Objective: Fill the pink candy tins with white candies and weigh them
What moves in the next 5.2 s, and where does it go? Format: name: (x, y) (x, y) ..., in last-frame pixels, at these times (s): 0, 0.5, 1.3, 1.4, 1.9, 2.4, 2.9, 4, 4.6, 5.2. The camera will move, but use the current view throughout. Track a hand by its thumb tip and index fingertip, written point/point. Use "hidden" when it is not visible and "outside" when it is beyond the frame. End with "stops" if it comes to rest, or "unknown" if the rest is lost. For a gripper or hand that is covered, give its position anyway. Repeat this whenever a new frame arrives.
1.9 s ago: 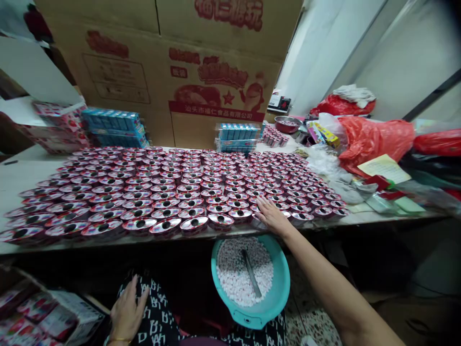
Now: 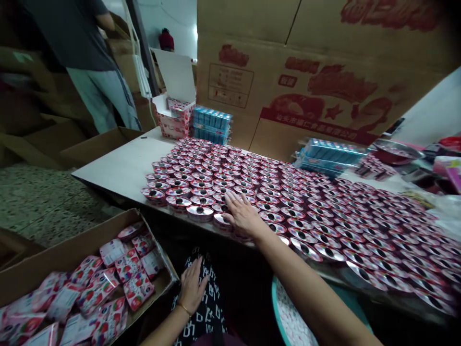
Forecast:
left hand: (205, 275)/(202, 259) (206, 278)/(206, 261) (185, 190)/(174, 176) (189, 184)/(177, 170) unknown

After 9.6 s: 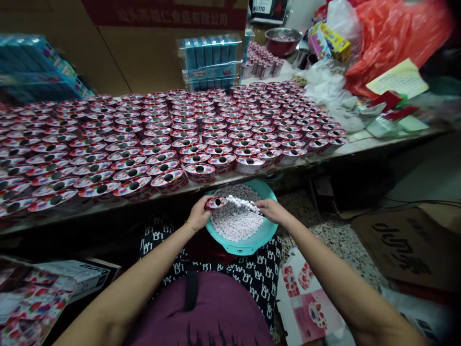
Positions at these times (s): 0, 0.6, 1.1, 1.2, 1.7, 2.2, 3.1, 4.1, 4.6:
narrow metal scoop: (244, 204) (237, 210) (232, 215) (232, 217) (237, 208) (240, 205) (239, 219) (227, 222) (233, 216)
pink oval candy tin: (216, 204) (223, 205) (212, 203) (210, 201) (217, 206) (222, 204) (204, 197) (144, 150) (144, 150)
left hand: (214, 210)/(216, 200) (218, 212)/(226, 200) (211, 210)/(209, 199) (210, 208)/(207, 198) (214, 212)/(219, 201) (214, 213)/(221, 201) (195, 205)/(197, 189) (76, 298)/(59, 286) (61, 275)/(80, 246)

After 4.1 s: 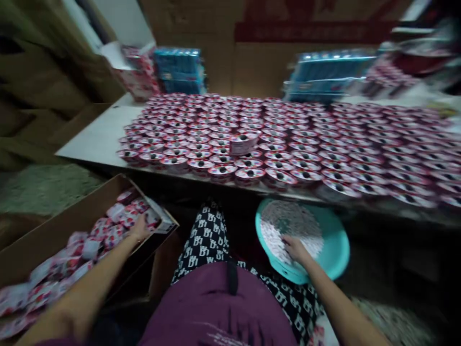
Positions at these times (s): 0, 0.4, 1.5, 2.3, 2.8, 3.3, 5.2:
narrow metal scoop: (277, 235) (287, 233) (314, 226) (301, 232) (307, 227) (303, 241) (292, 234)
pink oval candy tin: hidden (182, 215) (283, 219) (272, 211) (280, 220) (277, 219) (241, 150)
left hand: (158, 228)/(151, 215) (181, 210)/(185, 196) (283, 226)/(291, 214) (276, 218)/(277, 206) (280, 225)/(289, 215) (272, 225)/(285, 217) (195, 220)/(191, 208)
right hand: (289, 249)/(282, 247) (300, 246)/(290, 239) (342, 237)/(329, 234) (316, 251)/(302, 242) (328, 236)/(319, 233) (324, 254)/(313, 251) (304, 248)/(292, 239)

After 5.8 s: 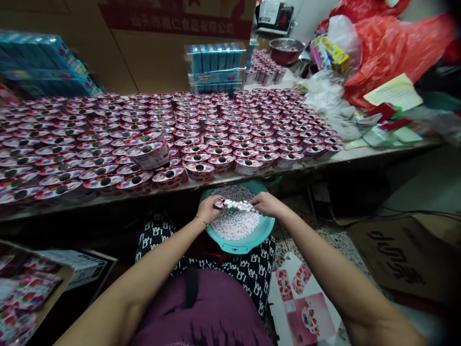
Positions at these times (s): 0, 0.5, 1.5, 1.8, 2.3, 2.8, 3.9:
narrow metal scoop: (241, 206) (245, 196) (237, 208) (232, 206) (240, 217) hidden hidden
pink oval candy tin: (219, 205) (215, 201) (216, 207) (219, 207) (213, 209) (222, 211) (150, 171)
left hand: (222, 208)/(224, 199) (213, 208)/(215, 197) (215, 210)/(221, 200) (217, 211)/(221, 201) (205, 215)/(216, 205) (218, 219)/(221, 212) (153, 179)/(141, 166)
right hand: (256, 210)/(248, 212) (256, 201)/(250, 200) (254, 215)/(242, 212) (248, 206)/(243, 207) (254, 222)/(247, 220) (238, 201)/(229, 203) (218, 204)/(214, 201)

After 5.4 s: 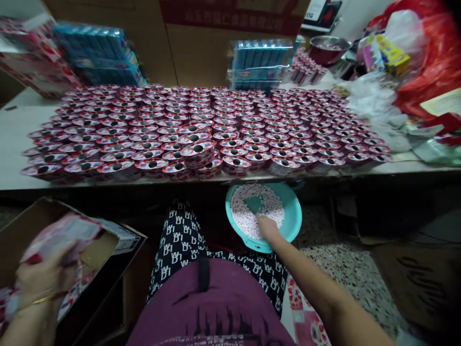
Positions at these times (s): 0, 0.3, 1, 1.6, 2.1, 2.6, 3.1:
narrow metal scoop: hidden (251, 216) (271, 203) (271, 208) (259, 214) (263, 208) (268, 205)
pink oval candy tin: (61, 242) (213, 209) (247, 196) (249, 206) (238, 199) (241, 198) (246, 199)
left hand: (98, 232)/(86, 219) (219, 216)/(215, 201) (249, 204)/(250, 193) (246, 201)/(248, 200) (233, 194)/(230, 194) (234, 193)/(237, 192) (240, 197)/(242, 194)
right hand: (262, 222)/(258, 220) (260, 223)/(254, 223) (283, 215)/(276, 213) (283, 211)/(279, 216) (268, 221)/(263, 220) (277, 218)/(269, 218) (285, 214)/(278, 216)

